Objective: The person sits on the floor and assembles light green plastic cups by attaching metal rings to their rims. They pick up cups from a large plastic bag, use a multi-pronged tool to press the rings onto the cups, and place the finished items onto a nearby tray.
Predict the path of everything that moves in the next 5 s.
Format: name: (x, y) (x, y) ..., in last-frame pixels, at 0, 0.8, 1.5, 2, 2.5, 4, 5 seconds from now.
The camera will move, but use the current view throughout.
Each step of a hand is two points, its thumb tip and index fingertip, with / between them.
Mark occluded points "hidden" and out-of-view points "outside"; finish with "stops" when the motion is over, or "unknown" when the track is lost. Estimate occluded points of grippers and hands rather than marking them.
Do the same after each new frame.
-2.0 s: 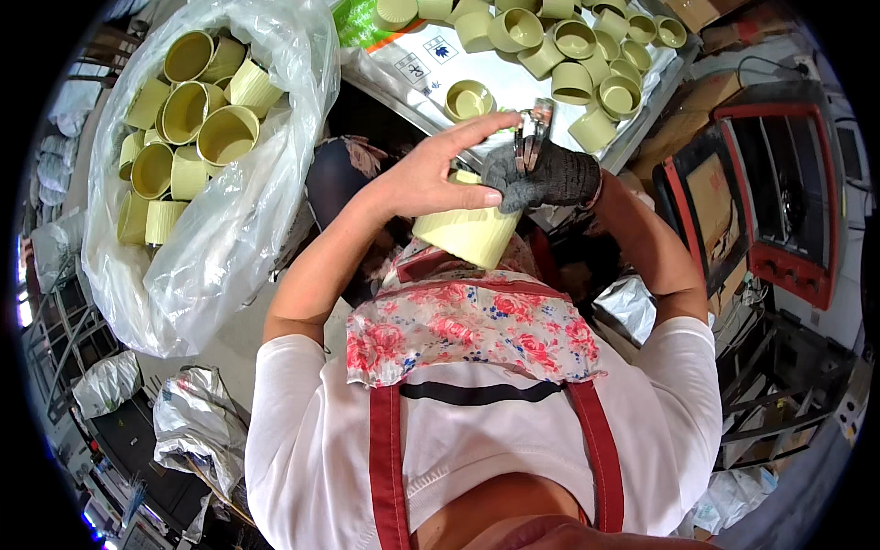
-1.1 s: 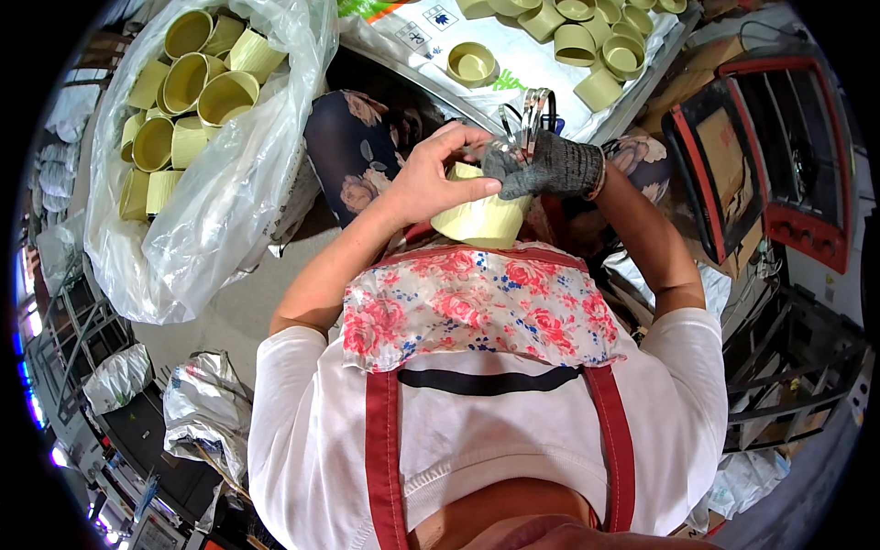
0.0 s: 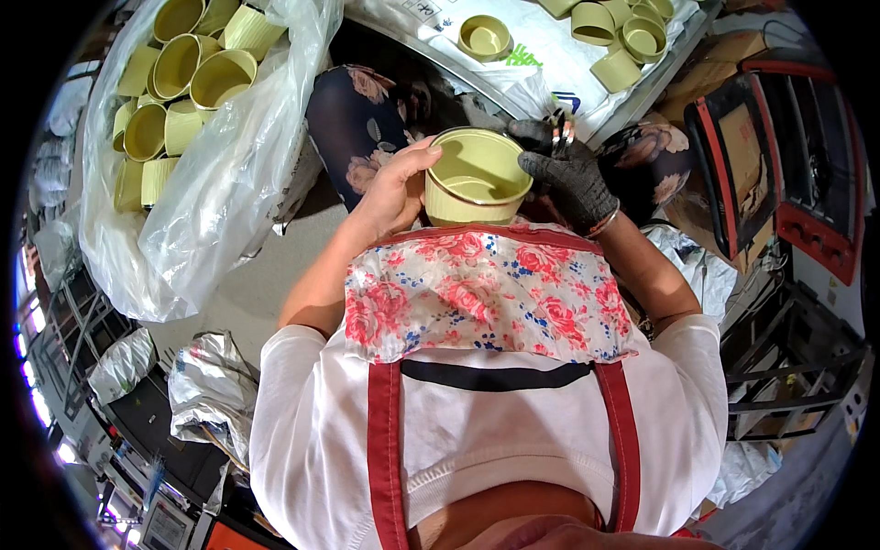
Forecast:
light green ribbed cup: (477, 176) (345, 176) (141, 173) stops
light green ribbed cup: hidden hidden outside (488, 182) (469, 199) (279, 136) (154, 127)
light green ribbed cup: hidden hidden hidden hidden hidden (601, 17) (472, 189)
bunch of metal rings: (561, 132) (532, 25) outside (531, 84) (553, 122) (589, 18) (515, 103)
left hand: (445, 147)/(467, 144) (266, 143)/(266, 117) (356, 44)/(351, 44) (512, 153)/(508, 86) (460, 190)/(463, 169) (218, 132)/(210, 118) (487, 178)/(483, 111)
right hand: (524, 172)/(519, 149) (483, 55)/(477, 52) (509, 14)/(504, 5) (519, 142)/(510, 133) (513, 177)/(491, 165) (556, 30)/(546, 21) (502, 168)/(497, 148)

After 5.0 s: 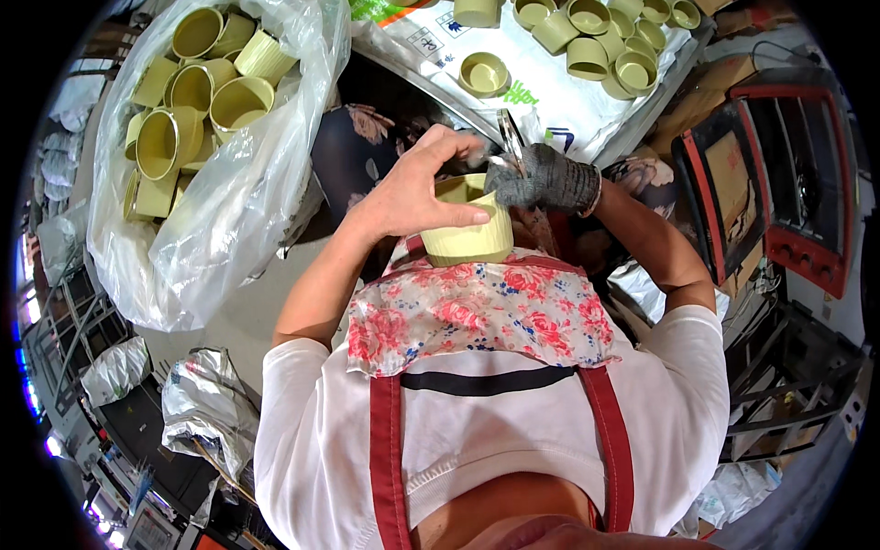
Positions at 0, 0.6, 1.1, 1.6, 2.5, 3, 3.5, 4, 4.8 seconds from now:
light green ribbed cup: (467, 223) (458, 232) (460, 227) (483, 230) (523, 254) (524, 257) (526, 271) (519, 265) (518, 276)
bunch of metal rings: (510, 142) (504, 156) (529, 162) (542, 196) (576, 211) (583, 214) (563, 233) (539, 230) (553, 203)
left hand: (481, 214)/(480, 150) (431, 220)/(435, 203) (434, 193)/(435, 194) (463, 182)/(460, 185) (525, 248)/(540, 198) (528, 251)/(535, 186) (547, 268)/(571, 214) (529, 245)/(549, 200) (544, 236)/(541, 232)
right hand: (496, 203)/(492, 184) (490, 200)/(484, 193) (500, 201)/(492, 194) (519, 222)/(514, 204) (561, 232)/(569, 206) (553, 244)/(553, 223) (552, 268)/(549, 241) (564, 272)/(560, 253) (553, 256)/(555, 239)

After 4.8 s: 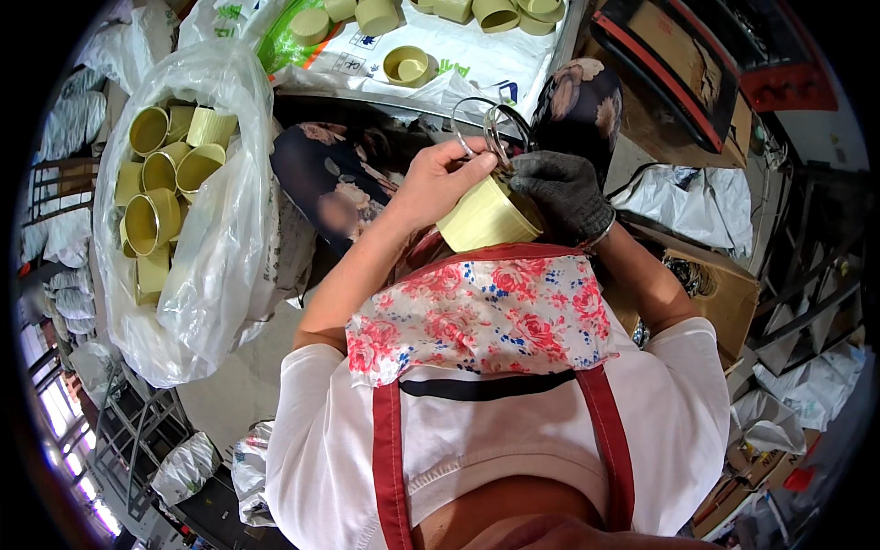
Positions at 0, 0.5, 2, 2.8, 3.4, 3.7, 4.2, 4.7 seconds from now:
light green ribbed cup: (488, 217) (487, 216) (470, 215) (461, 220) (458, 219) (459, 218) (461, 216) (470, 257)
bunch of metal rings: (491, 132) (497, 125) (487, 148) (476, 157) (474, 164) (475, 165) (508, 164) (482, 181)
left hand: (493, 165)/(493, 165) (493, 165)/(489, 173) (446, 166)/(456, 149) (438, 209)/(444, 193) (422, 195)/(430, 194) (419, 200)/(428, 200) (421, 202)/(441, 181) (436, 205)/(438, 219)
right hand: (519, 185)/(515, 168) (532, 167)/(543, 137) (509, 186)/(504, 167) (499, 196)/(489, 169) (490, 183)/(488, 175) (487, 186)/(490, 183) (499, 175)/(498, 166) (484, 210)/(474, 201)

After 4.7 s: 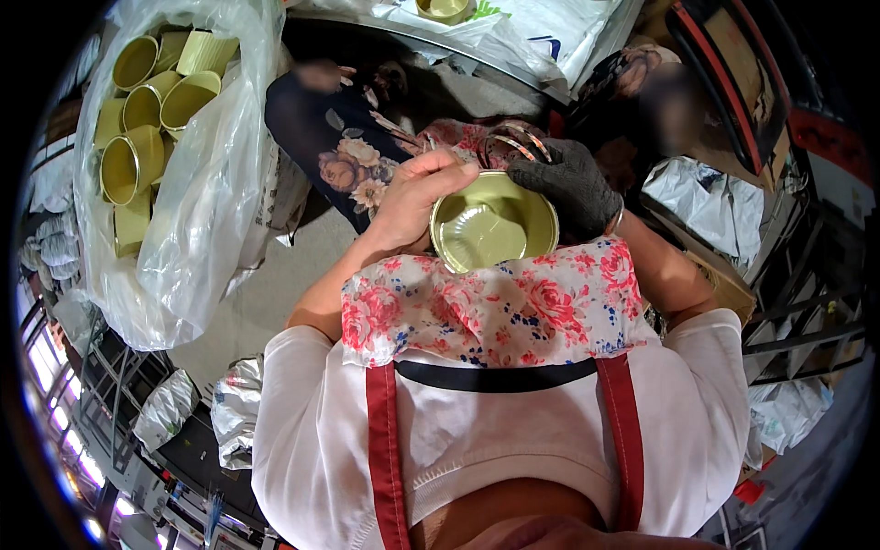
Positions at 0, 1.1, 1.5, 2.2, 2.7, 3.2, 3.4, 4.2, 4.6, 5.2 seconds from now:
light green ribbed cup: (494, 224) (399, 163) (221, 166) (138, 227) stops
bunch of metal rings: (520, 144) (472, 97) (511, 69) (536, 96) (496, 97) (470, 73) (459, 76) (465, 107) (446, 97) (467, 90)
left hand: (467, 164)/(467, 180) (352, 121)/(384, 111) (155, 185)/(178, 134) (328, 99)/(349, 92) (434, 92)/(450, 99) (409, 81)/(425, 82) (398, 81)/(412, 72) (437, 100)/(449, 103) (407, 75)/(423, 74) (416, 87)/(428, 96)
right hand: (518, 176)/(507, 164) (467, 144)/(442, 129) (505, 128)/(480, 111) (576, 56)/(499, 28) (553, 57)/(500, 37) (511, 101)/(493, 84) (511, 102)/(494, 89) (473, 99)/(454, 94) (488, 86)/(466, 90) (501, 122)/(485, 93)

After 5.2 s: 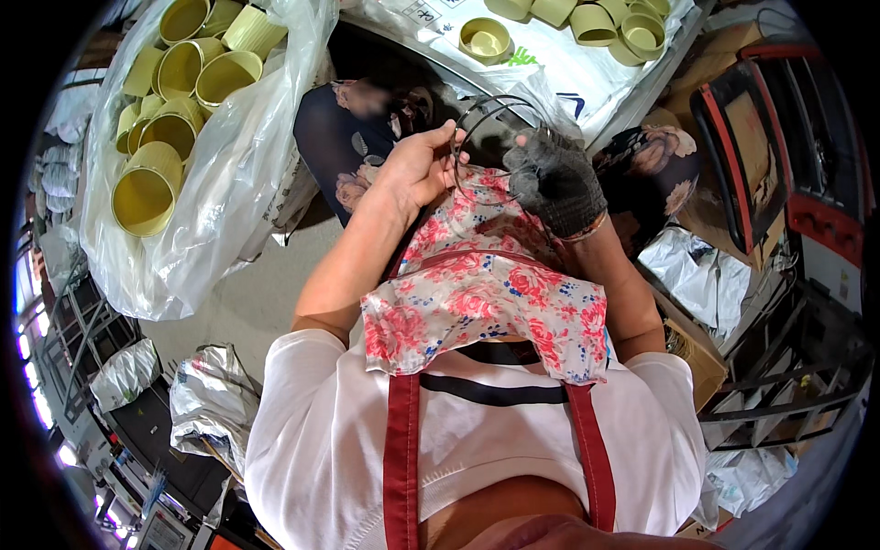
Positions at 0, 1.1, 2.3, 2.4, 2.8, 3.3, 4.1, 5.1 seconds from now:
light green ribbed cup: hidden outside outside outside (540, 37) (484, 204) (472, 232) (460, 233)
light green ribbed cup: (485, 40) (485, 40) (520, 46) (518, 39) (556, 45) stops
bunch of metal rings: (498, 137) (615, 33) (630, 34) (627, 30) (578, 54) (526, 149) (529, 183) (546, 173)
left hand: (450, 122)/(459, 133) (492, 67)/(488, 63) (513, 15)/(508, 10) (509, 17)/(500, 15) (501, 24)/(497, 48) (476, 165)/(478, 156) (451, 181)/(465, 165) (429, 197)/(444, 182)
right hand: (524, 175)/(515, 145) (611, 52)/(606, 55) (625, 45)/(620, 49) (624, 41)/(619, 45) (583, 57)/(578, 53) (520, 178)/(519, 163) (528, 228)/(527, 221) (506, 223)/(511, 183)

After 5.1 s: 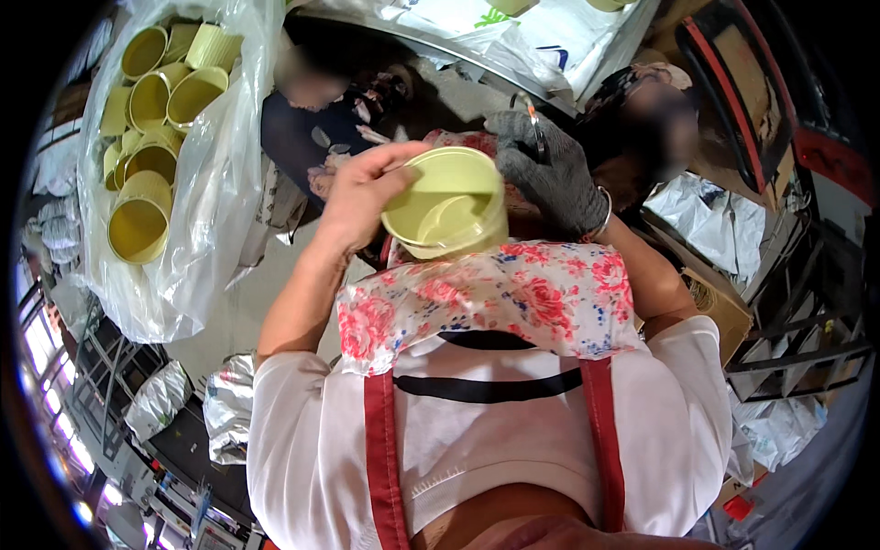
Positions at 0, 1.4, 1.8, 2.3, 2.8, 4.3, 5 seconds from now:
light green ribbed cup: (445, 202) (150, 198) stops
light green ribbed cup: hidden hidden hidden hidden hidden (512, 12) (468, 186)
bunch of metal rings: (531, 126) (477, 115) (465, 128) (489, 127) (487, 98) outside (471, 142)
left hand: (413, 170)/(426, 153) (418, 107)/(440, 108) (438, 114)/(462, 104) (493, 150)/(500, 129) (481, 139)/(490, 132) outside (440, 145)/(449, 138)
right hand: (496, 185)/(495, 142) (532, 84)/(489, 84) (490, 96)/(467, 108) (478, 93)/(470, 109) (502, 73)/(484, 69) outside (510, 160)/(500, 155)

